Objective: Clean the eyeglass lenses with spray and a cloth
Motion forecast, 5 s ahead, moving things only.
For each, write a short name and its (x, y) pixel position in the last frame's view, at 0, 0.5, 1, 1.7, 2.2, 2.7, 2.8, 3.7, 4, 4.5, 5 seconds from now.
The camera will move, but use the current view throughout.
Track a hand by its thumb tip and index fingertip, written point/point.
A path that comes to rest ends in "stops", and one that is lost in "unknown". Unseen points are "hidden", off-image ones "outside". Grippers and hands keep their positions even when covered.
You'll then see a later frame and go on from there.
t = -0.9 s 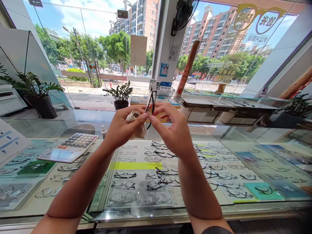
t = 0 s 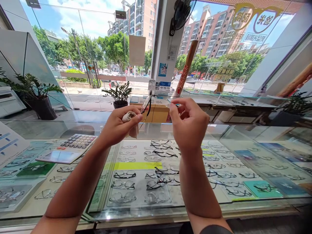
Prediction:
black half-rim eyeglasses: (154, 103) (151, 97) (154, 98) (143, 91) (139, 83) (153, 95) (155, 96) (156, 97) (153, 106) (155, 118) (150, 122)
beige cleaning cloth: (131, 121) (129, 117) (130, 118) (123, 113) (117, 111) (129, 117) (131, 118) (124, 129) (120, 140) (128, 150) (125, 155)
left hand: (147, 116)/(141, 121) (141, 108)/(136, 114) (144, 111)/(139, 115) (134, 102)/(132, 106) (129, 98)/(127, 104) (142, 108)/(139, 111) (144, 109)/(141, 113) (145, 111)/(143, 112) (138, 115)/(139, 118) (129, 144)/(132, 140) (123, 138)/(122, 137)
right hand: (173, 104)/(170, 104) (153, 115)/(150, 109) (150, 116)/(148, 119) (154, 117)/(145, 106) (152, 120)/(144, 109) (150, 121)/(144, 109) (150, 120)/(143, 111) (135, 121)/(135, 112) (133, 123)/(134, 121) (143, 131)/(140, 132) (143, 131)/(139, 133)

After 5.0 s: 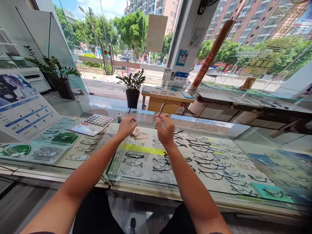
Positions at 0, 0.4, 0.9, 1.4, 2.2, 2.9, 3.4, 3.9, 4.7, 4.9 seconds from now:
black half-rim eyeglasses: (165, 109) (163, 110) (154, 111) (150, 117) (145, 119) (153, 117) stops
beige cleaning cloth: (139, 136) (139, 136) (139, 136) (139, 136) (139, 136) (139, 136) (139, 136) (139, 136) (140, 134) (140, 125)
small spray bottle: (119, 117) (119, 117) (120, 113) (137, 119) (137, 121) (127, 114) (117, 115) (116, 114) (119, 117) (119, 117)
left hand: (136, 123)/(135, 121) (124, 115)/(114, 108) (125, 116)/(122, 114) (130, 107)/(135, 121) (137, 114)/(136, 123) (130, 113)/(129, 116) (120, 118)/(117, 115) (120, 115)/(113, 110) (136, 127)/(132, 127) (136, 117)/(131, 118)
right hand: (158, 117)/(154, 118) (158, 116)/(153, 116) (151, 118)/(146, 119) (145, 123)/(144, 127) (142, 123)/(139, 128) (152, 115)/(149, 118) stops

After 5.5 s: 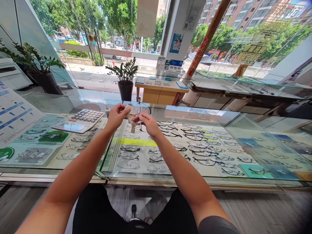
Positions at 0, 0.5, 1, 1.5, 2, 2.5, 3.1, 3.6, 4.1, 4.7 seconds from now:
black half-rim eyeglasses: (140, 111) (146, 108) (147, 108) (144, 110) (143, 110) (143, 107) (142, 106) (141, 108) (143, 112) (143, 110)
beige cleaning cloth: (131, 119) (137, 118) (140, 118) (140, 121) (140, 123) (140, 123) (139, 122) (137, 122) (140, 123) (137, 118)
left hand: (133, 109)/(127, 110) (135, 112)/(130, 112) (135, 112)/(134, 114) (142, 119)/(142, 115) (143, 122)/(142, 124) (145, 123)/(144, 120) (144, 118)/(140, 119) (141, 114)/(138, 118) (142, 117)/(142, 122) unknown
right hand: (137, 115)/(135, 120) (144, 109)/(143, 113) (145, 109)/(143, 113) (143, 111)/(140, 114) (143, 111)/(140, 115) (142, 113)/(139, 115) (140, 111)/(135, 114) (139, 113)/(133, 115) (143, 111)/(138, 113) (142, 112)/(137, 114)

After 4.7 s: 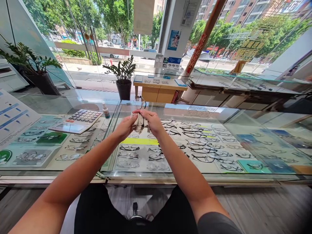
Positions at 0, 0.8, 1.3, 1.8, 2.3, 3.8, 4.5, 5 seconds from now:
black half-rim eyeglasses: (141, 109) (139, 115) (137, 115) (136, 116) (135, 116) stops
beige cleaning cloth: (135, 117) (131, 112) stops
right hand: (140, 111)/(134, 113) (136, 114)/(135, 118) (137, 114)/(137, 120) (136, 115)/(137, 122) (135, 116)/(136, 123) (134, 119)/(133, 125) (133, 118)/(135, 124) (131, 118)/(132, 124)

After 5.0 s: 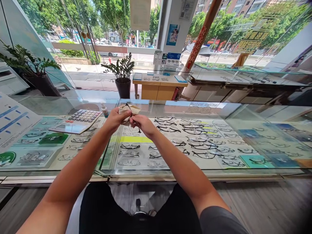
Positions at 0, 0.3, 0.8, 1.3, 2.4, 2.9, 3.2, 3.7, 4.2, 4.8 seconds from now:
black half-rim eyeglasses: (132, 116) (133, 116) (132, 115) (139, 109) (135, 112) (136, 109) (139, 96) (136, 61) (142, 60) (144, 59)
beige cleaning cloth: (128, 111) (131, 112) (128, 111) (127, 109) (125, 113) (116, 112) (115, 101) (97, 72) (106, 76) (105, 76)
left hand: (133, 112)/(132, 114) (128, 107)/(132, 112) (134, 113)/(132, 114) (124, 101)/(126, 103) (138, 118)/(131, 102) (134, 113)/(120, 98) (136, 102)/(113, 80) (134, 73)/(96, 47) (133, 71)/(112, 55) (132, 72)/(117, 53)
right hand: (129, 116)/(131, 123) (131, 115)/(134, 122) (130, 116)/(133, 122) (139, 109)/(139, 117) (141, 113)/(141, 121) (155, 96)/(155, 104) (172, 72)/(167, 91) (151, 86)/(170, 45) (159, 73)/(172, 48) (158, 74)/(170, 46)

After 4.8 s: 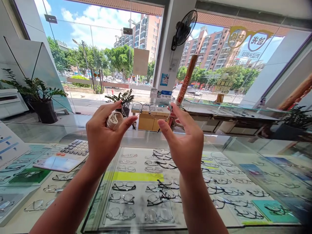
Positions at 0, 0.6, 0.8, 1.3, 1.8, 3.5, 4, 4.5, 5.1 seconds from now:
black half-rim eyeglasses: (148, 109) (148, 110) (148, 111) (148, 111) (146, 111) (145, 108) (143, 107) (140, 107) (143, 109)
left hand: (138, 117)/(127, 104) (138, 118)/(128, 104) (138, 118)/(127, 104) (139, 119)/(127, 105) (141, 119)/(126, 105) (138, 116)/(122, 98) (134, 119)/(114, 97) (136, 116)/(117, 93) (139, 118)/(115, 97)
right hand: (159, 121)/(168, 102) (159, 122)/(168, 101) (159, 122)/(166, 103) (160, 123)/(167, 105) (159, 122)/(164, 107) (157, 121)/(170, 96) (151, 121)/(169, 97) (157, 122)/(167, 96) (172, 115)/(168, 98)

